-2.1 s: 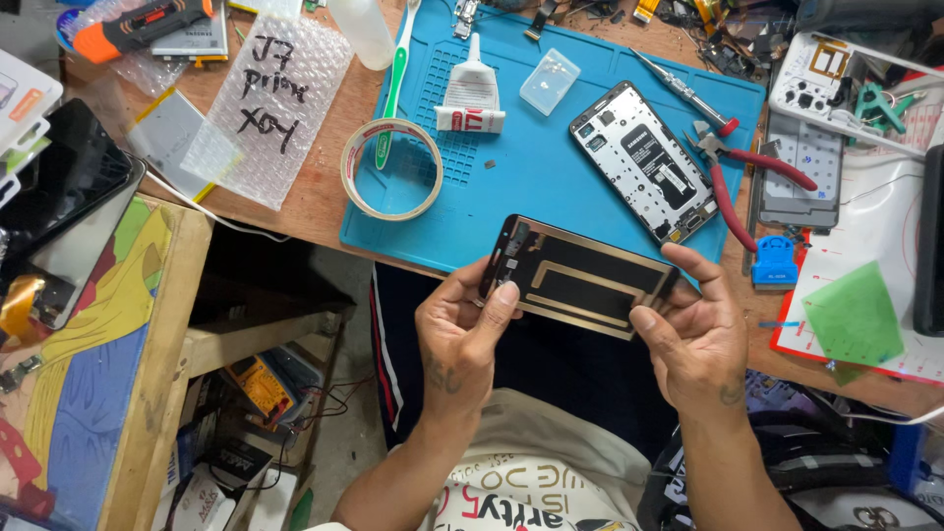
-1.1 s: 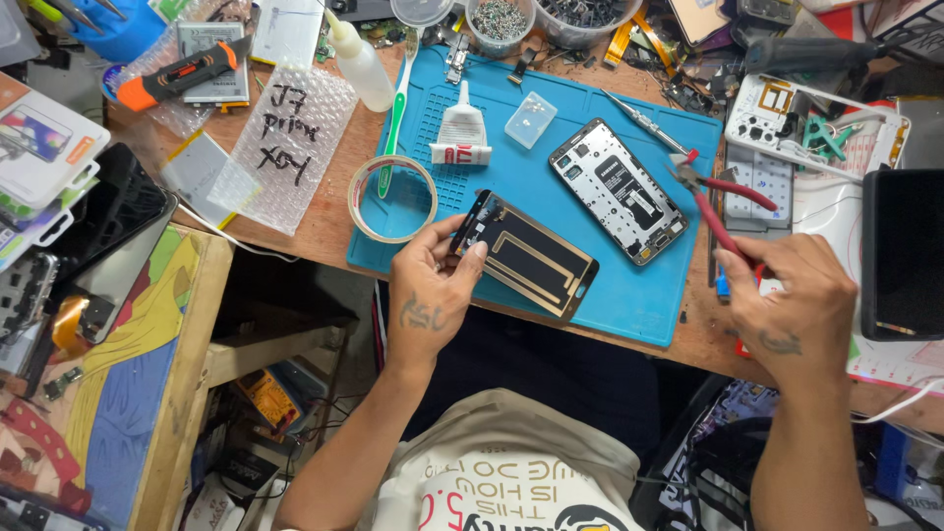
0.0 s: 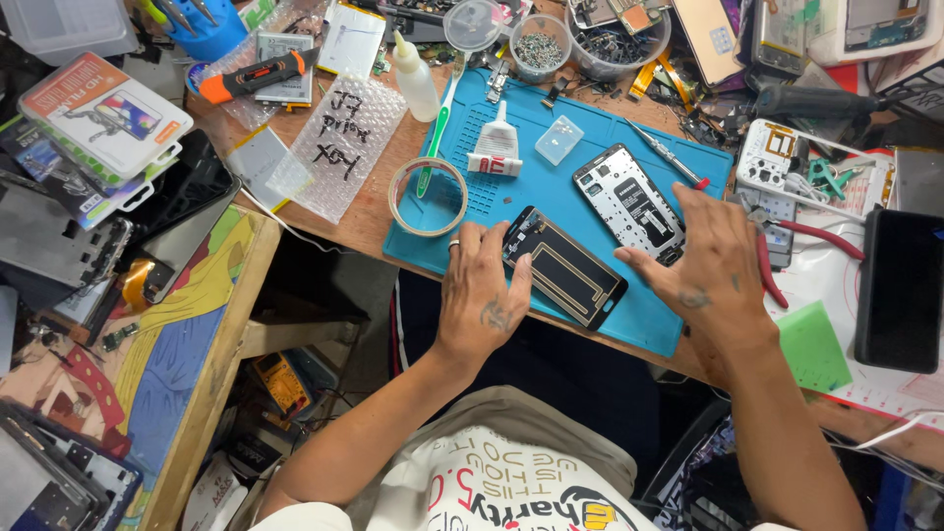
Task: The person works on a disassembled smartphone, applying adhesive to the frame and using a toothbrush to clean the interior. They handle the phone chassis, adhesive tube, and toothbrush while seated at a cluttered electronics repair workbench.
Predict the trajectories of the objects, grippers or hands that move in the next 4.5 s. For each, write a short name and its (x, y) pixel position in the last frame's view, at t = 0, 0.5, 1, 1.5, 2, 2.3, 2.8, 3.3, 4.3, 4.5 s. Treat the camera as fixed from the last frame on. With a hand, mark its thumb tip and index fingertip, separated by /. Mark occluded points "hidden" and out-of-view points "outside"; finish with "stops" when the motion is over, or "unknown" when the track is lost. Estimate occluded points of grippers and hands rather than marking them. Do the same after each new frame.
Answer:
black phone screen panel with copper traces: (565, 268) (560, 272) (581, 298) stops
phone chassis with silver midframe: (630, 207) (627, 208) (518, 245) (399, 275) (404, 261) (487, 213) (546, 210) (557, 222) (546, 235) (526, 239)
white adhesive tube with red label: (497, 146) (497, 146) (497, 146) (497, 146) (512, 143) (567, 178) (605, 195) (612, 208) (608, 220) (585, 220)
small white tube cap: (501, 109) (501, 109) (501, 109) (501, 109) (546, 135) (576, 153) (635, 187) (642, 200) (643, 205) (742, 160)
left hand: (529, 261)/(502, 225) (524, 258)/(498, 220) (539, 249)/(538, 196) (433, 270)/(449, 221) (442, 264)/(446, 212) (531, 214)/(529, 153) (573, 211)/(585, 173) (578, 217)/(595, 191) (564, 225)/(587, 209) (543, 225)/(568, 207)
right hand: (620, 259)/(681, 188) (623, 246)/(680, 180) (533, 301)/(576, 218) (492, 147)/(506, 95) (507, 157)/(511, 105) (565, 200)/(583, 158) (608, 215)/(627, 186) (621, 218)/(641, 195) (648, 214)/(673, 189) (717, 173)/(754, 147)

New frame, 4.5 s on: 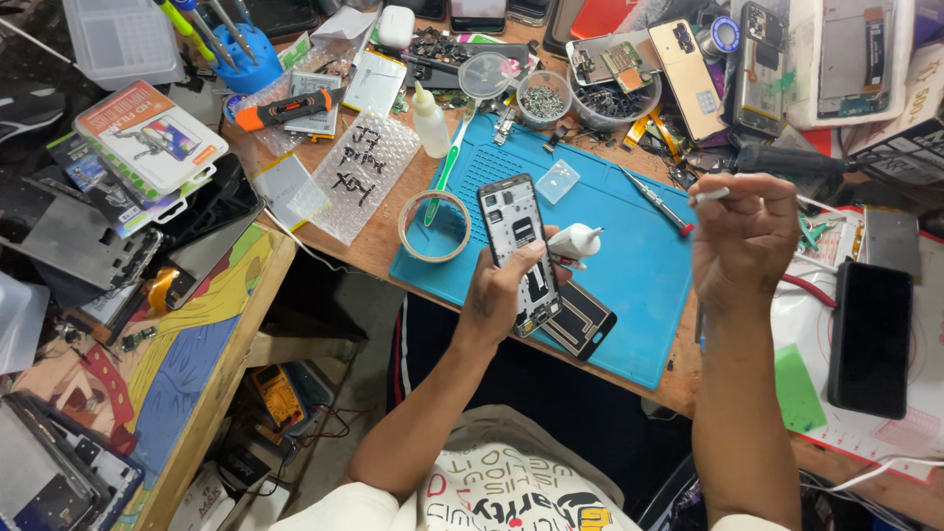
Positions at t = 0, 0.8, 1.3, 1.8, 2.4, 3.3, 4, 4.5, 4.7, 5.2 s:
phone chassis with silver midframe: (519, 255) (514, 259) (502, 265) (515, 291) (507, 290) (405, 298) (448, 335) (413, 366) (417, 370) (461, 361)
white adhesive tube with red label: (574, 243) (583, 242) (607, 232) (607, 233) (609, 242) (623, 244) stops
small white tube cap: (712, 195) hidden hidden hidden hidden (652, 215) stops
dark metal tweezers: hidden hidden hidden hidden hidden hidden (649, 272) (483, 322) (462, 342) (558, 321)
left hand: (535, 246)/(559, 232) (526, 256)/(559, 228) (502, 259)/(528, 207) (468, 255)/(543, 237) (456, 255)/(535, 238) (344, 287)/(419, 249) (401, 308)/(465, 284) (354, 355)/(425, 311) (354, 359)/(425, 315) (406, 340)/(483, 309)
right hand: (691, 205)/(722, 184) (589, 272)/(572, 227) (603, 248)/(611, 213) (593, 245)/(611, 203) (594, 235)/(615, 211) (650, 211)/(648, 196) (632, 270)/(639, 260) (480, 327)/(475, 312) (465, 345)/(464, 331) (590, 337)/(595, 325)

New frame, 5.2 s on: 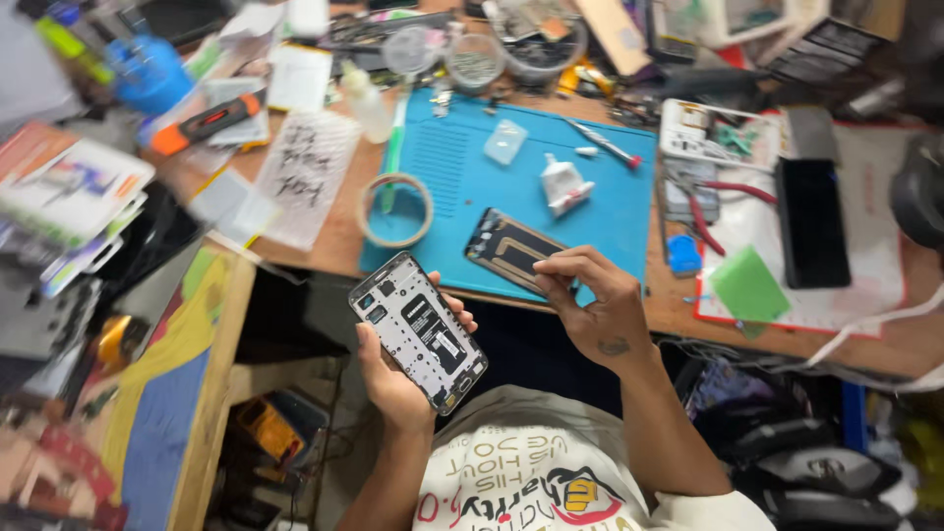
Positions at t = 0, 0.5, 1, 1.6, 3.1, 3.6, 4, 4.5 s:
black phone screen panel with copper traces: (521, 254) (521, 254) (521, 254) (520, 248) (289, 173) stops
phone chassis with silver midframe: (419, 332) (502, 296) (451, 316) (420, 317) (345, 331) (371, 325) (442, 295) (480, 263)
dark metal tweezers: (507, 270) (586, 236) (650, 207) (650, 207) (650, 207) (650, 207) hidden hidden
left hand: (357, 323)/(431, 276) (451, 274)/(520, 250) (396, 304)/(457, 267) (363, 307)/(424, 267) (279, 337)/(337, 280) (307, 325)/(368, 272) (444, 286)/(449, 244) (479, 249)/(504, 246)
right hand: (541, 280)/(542, 266) (665, 222)/(677, 220) (550, 280)/(576, 219) (522, 289)/(550, 227) (299, 218)/(305, 141) (297, 218)/(309, 141) (544, 161)/(541, 145) (590, 161)/(588, 151)

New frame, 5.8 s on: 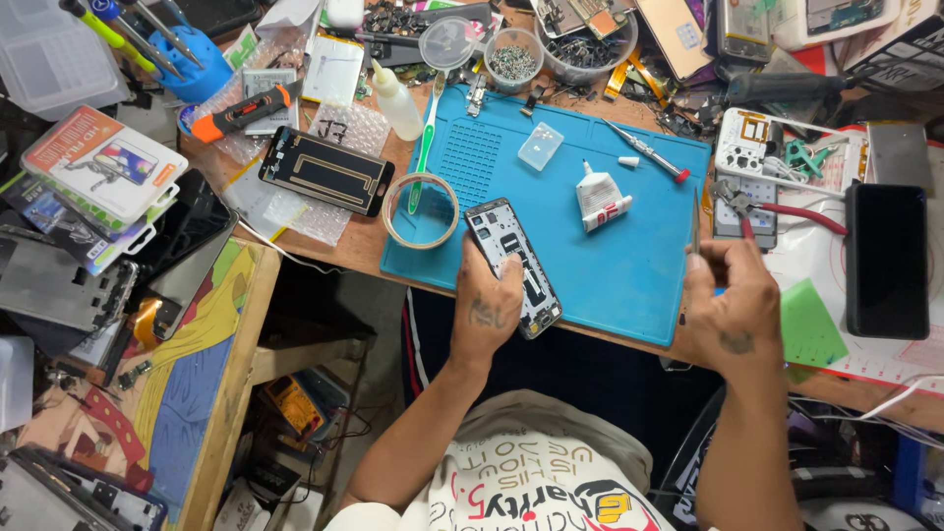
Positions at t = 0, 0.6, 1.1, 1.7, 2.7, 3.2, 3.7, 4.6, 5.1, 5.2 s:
dark metal tweezers: (695, 236) (541, 251) (543, 254) (544, 258) (530, 229) (524, 217) (517, 216) (525, 226) (560, 298) (559, 296)
left hand: (513, 257)/(496, 236) (511, 253)/(448, 192) stops
right hand: (696, 262)/(700, 250) (554, 277)/(543, 242) (557, 287)/(546, 248) (554, 286)/(544, 249) (545, 252)/(533, 225) (541, 242)/(530, 214) (532, 243)/(521, 211) (534, 251)/(526, 218) (580, 335)/(568, 296) (579, 331)/(566, 292)

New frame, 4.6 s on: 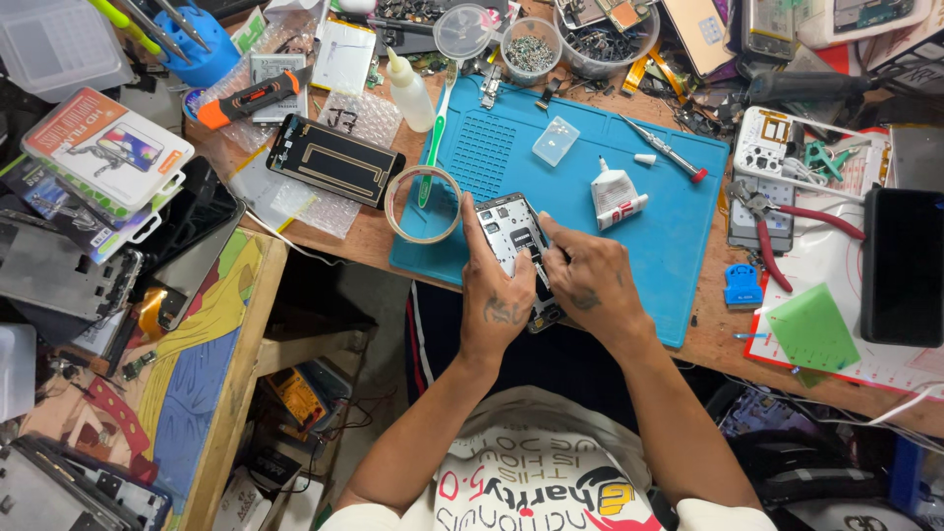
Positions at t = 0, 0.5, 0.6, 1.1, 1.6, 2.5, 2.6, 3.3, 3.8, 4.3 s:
phone chassis with silver midframe: (519, 261) (523, 260) (522, 258) (522, 261) (520, 266) (546, 317) (544, 321) (463, 323) (453, 287) (454, 278)
dark metal tweezers: (543, 224) (577, 300) (576, 297) (560, 264) (537, 227) (670, 302) hidden hidden hidden hidden
green and white toothbrush: (435, 139) (435, 139) (435, 139) (435, 139) (435, 139) (435, 139) (435, 139) (435, 142) (462, 120) (544, 64)
left hand: (523, 255)/(460, 193) (521, 250)/(459, 192) (521, 250)/(459, 192) (521, 253)/(460, 194) (520, 256)/(460, 195) (547, 306)/(494, 229) (546, 312)/(506, 249) (463, 314)/(440, 274) (450, 276)/(432, 242) (451, 268)/(428, 227)
right hand: (549, 249)/(541, 215) (595, 336)/(583, 296) (593, 332)/(581, 292) (574, 293)/(562, 255) (546, 248)/(536, 211) (654, 300)/(676, 281) (612, 304)/(630, 281) (421, 142)/(430, 136) (461, 144)/(478, 130) (556, 112)/(555, 76)

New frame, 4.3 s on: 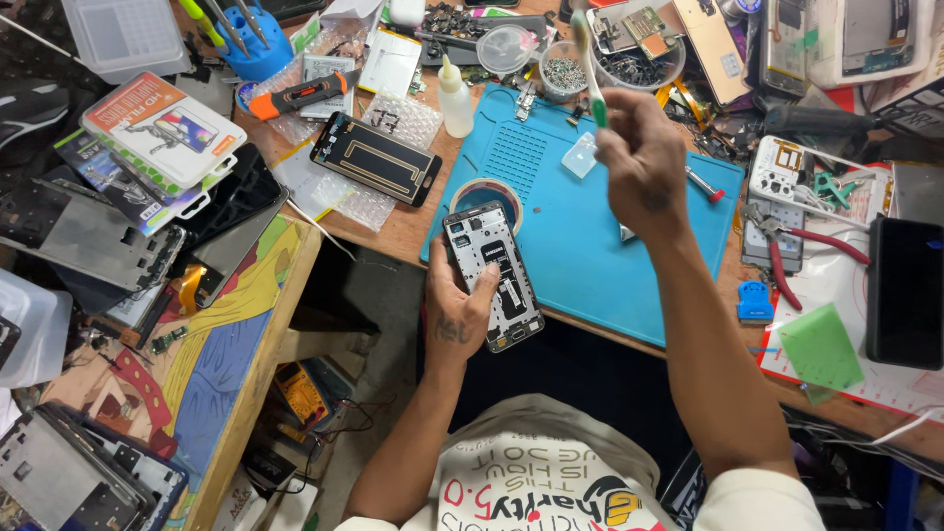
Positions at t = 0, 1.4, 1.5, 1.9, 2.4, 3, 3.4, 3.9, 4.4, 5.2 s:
phone chassis with silver midframe: (493, 277) (525, 289) (517, 277) (518, 280) (479, 253) (497, 243) (503, 232) (490, 229) (500, 240) (526, 307)
green and white toothbrush: (594, 89) (568, 268) (571, 293) (613, 263) (569, 330) (569, 296) (604, 303) (566, 337) (574, 320) (539, 232)
left hand: (492, 267)/(472, 228) (527, 281)/(505, 234) (520, 272)/(494, 225) (518, 276)/(492, 227) (480, 250)/(453, 208) (496, 238)/(467, 192) (501, 226)/(472, 186) (487, 225)/(453, 190) (499, 233)/(471, 200) (530, 292)/(517, 248)
right hand: (602, 131)/(603, 100) (578, 280)/(572, 276) (580, 299)/(573, 296) (619, 278)/(615, 270) (575, 339)/(576, 335) (574, 303)/(574, 296) (609, 315)/(606, 307) (571, 345)/(567, 333) (582, 334)/(576, 315) (557, 237)/(552, 226)

